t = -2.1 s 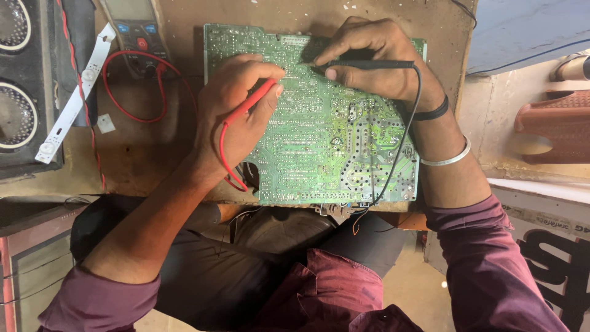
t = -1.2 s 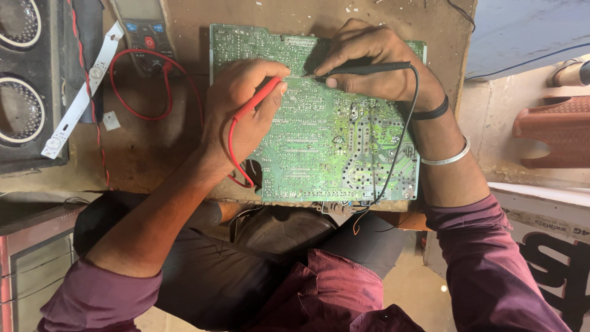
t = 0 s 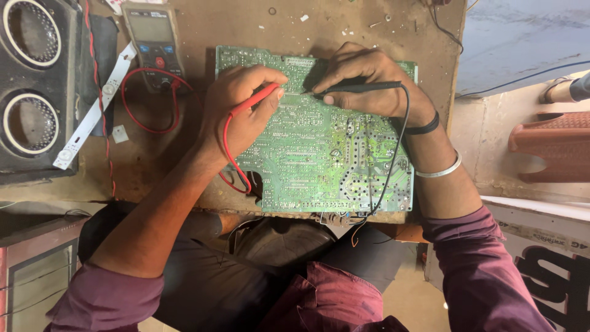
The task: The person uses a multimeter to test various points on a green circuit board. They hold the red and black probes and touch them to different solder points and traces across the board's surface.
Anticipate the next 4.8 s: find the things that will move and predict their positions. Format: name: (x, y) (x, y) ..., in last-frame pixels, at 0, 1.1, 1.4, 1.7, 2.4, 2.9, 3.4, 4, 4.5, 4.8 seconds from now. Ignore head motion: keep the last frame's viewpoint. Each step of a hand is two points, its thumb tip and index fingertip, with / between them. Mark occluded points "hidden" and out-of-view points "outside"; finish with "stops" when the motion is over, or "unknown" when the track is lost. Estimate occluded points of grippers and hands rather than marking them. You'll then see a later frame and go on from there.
red multimeter probe: (255, 98) (248, 104) (263, 118) (254, 111) (257, 111) (247, 99) (245, 99) stops
black multimeter probe: (361, 88) (359, 86) (361, 82) (360, 86) (357, 83) (356, 83) (355, 85) (360, 82) (348, 89) (344, 88)
left hand: (281, 92)/(280, 79) (284, 95)/(285, 81) (281, 105)/(289, 94) (284, 102)/(285, 92) (284, 103)/(285, 94) (276, 95)/(276, 81) (273, 93)/(271, 82) stops
right hand: (328, 107)/(318, 93) (330, 105)/(320, 90) (326, 99)/(316, 88) (324, 104)/(312, 91) (321, 103)/(312, 88) (321, 102)/(309, 88) (321, 104)/(311, 89) (321, 96)/(315, 82) (323, 101)/(318, 88) (320, 102)/(314, 87)

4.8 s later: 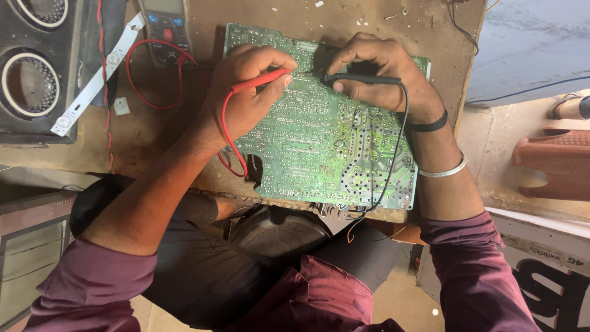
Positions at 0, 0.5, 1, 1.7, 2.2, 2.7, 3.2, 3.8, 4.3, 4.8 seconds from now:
right hand: (338, 91)/(334, 75) (336, 91)/(333, 76) (338, 88)/(335, 76) (340, 84)/(337, 72) (338, 84)/(336, 73) (344, 88)/(342, 77) (338, 87)/(336, 76) (337, 86)/(336, 76) (341, 84)/(340, 74) (342, 74)/(333, 60)

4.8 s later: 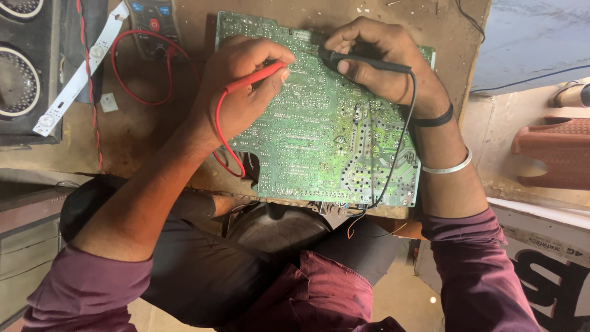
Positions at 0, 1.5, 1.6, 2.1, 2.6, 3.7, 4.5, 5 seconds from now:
black multimeter probe: (372, 63) (368, 65) (367, 67) (369, 67) (367, 67) (366, 72) (362, 70) (368, 72)
left hand: (286, 72)/(285, 60) (287, 74)/(284, 65) (288, 74)/(284, 67) (287, 76)/(285, 69) (285, 74)/(283, 68) (281, 75)/(281, 27) (279, 74)/(284, 43) (288, 69)/(293, 38)
right hand: (341, 66)/(331, 50) (338, 75)/(337, 61) (337, 76)/(336, 62) (337, 76)/(337, 61) (336, 77)/(335, 61) (338, 82)/(335, 68) (335, 82)/(332, 69) (340, 82)/(338, 67)

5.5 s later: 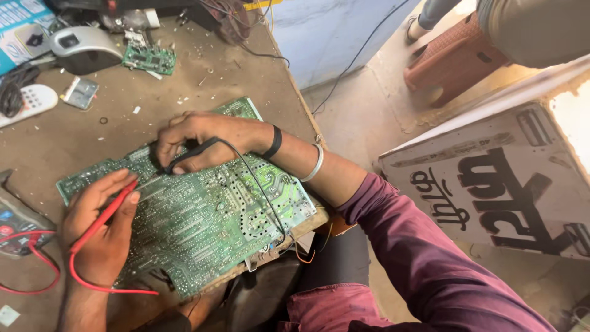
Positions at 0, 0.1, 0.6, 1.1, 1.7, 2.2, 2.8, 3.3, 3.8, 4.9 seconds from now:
red multimeter probe: (105, 215) (106, 214) (106, 215) (104, 215) (107, 219) (124, 199) (104, 203) (107, 197) (102, 192) (95, 203)
black multimeter probe: (193, 153) (194, 153) (194, 154) (192, 153) (200, 150) (199, 148) (197, 168) (201, 168) (200, 152) (179, 151)
left hand: (137, 191)/(126, 172) (138, 189)/(126, 172) (127, 197)/(120, 180) (129, 199)/(117, 181) (134, 202)/(125, 188) (149, 183)/(140, 170) (137, 184)/(130, 172) (134, 174)/(131, 163) (131, 172)/(128, 160) (118, 177)/(108, 168)
right hand: (177, 175)/(164, 165) (178, 176)/(165, 167) (177, 176)/(167, 169) (178, 173)/(168, 165) (189, 169)/(168, 169) (184, 170)/(165, 170) (180, 194)/(162, 194) (184, 193)/(166, 191) (181, 168)/(163, 164) (131, 165)/(132, 167)

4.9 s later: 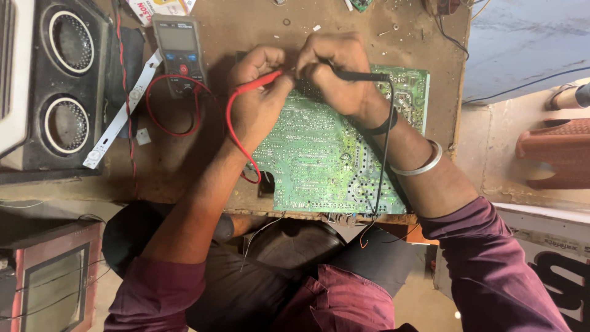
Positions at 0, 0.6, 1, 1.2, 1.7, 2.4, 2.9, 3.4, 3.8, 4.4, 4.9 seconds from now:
red multimeter probe: (259, 82) (248, 59) (190, 73) (188, 70) (243, 59) (247, 59) (252, 51) (252, 53) (253, 53) (245, 54) (249, 55)
black multimeter probe: (358, 76) (330, 104) (312, 122) (330, 90) (339, 69) (327, 72) stops
left hand: (287, 70)/(286, 58) (276, 51)/(281, 61) (268, 63)/(268, 74) (264, 59)/(259, 69) (246, 43)/(264, 77) (263, 52)/(265, 79) (271, 51)/(271, 78) (270, 46)/(273, 70) (272, 47)/(273, 74) (265, 50)/(267, 76) (267, 50)/(270, 74)
right hand: (313, 65)/(308, 68) (300, 106)/(304, 98) (288, 112)/(282, 106) (301, 88)/(292, 95) (300, 76)/(298, 92) (297, 80)/(292, 94) (298, 78)/(295, 92) (297, 79)/(300, 94) (299, 79)/(301, 94) (296, 80)/(291, 95) (298, 80)/(295, 96)

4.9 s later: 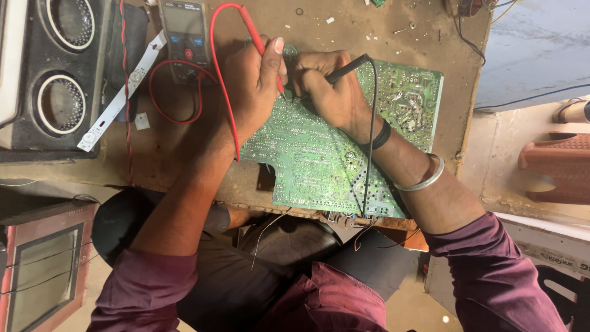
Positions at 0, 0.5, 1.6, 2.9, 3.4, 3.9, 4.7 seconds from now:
black multimeter probe: (341, 72) (341, 72) (339, 83) (331, 82) (346, 71) (343, 71) (339, 74)
right hand: (309, 75)/(304, 92) (308, 76)/(303, 91) (304, 84)/(299, 100) (300, 88)/(298, 101) (314, 71)/(308, 87) (312, 74)/(308, 89) (309, 76)/(307, 91)

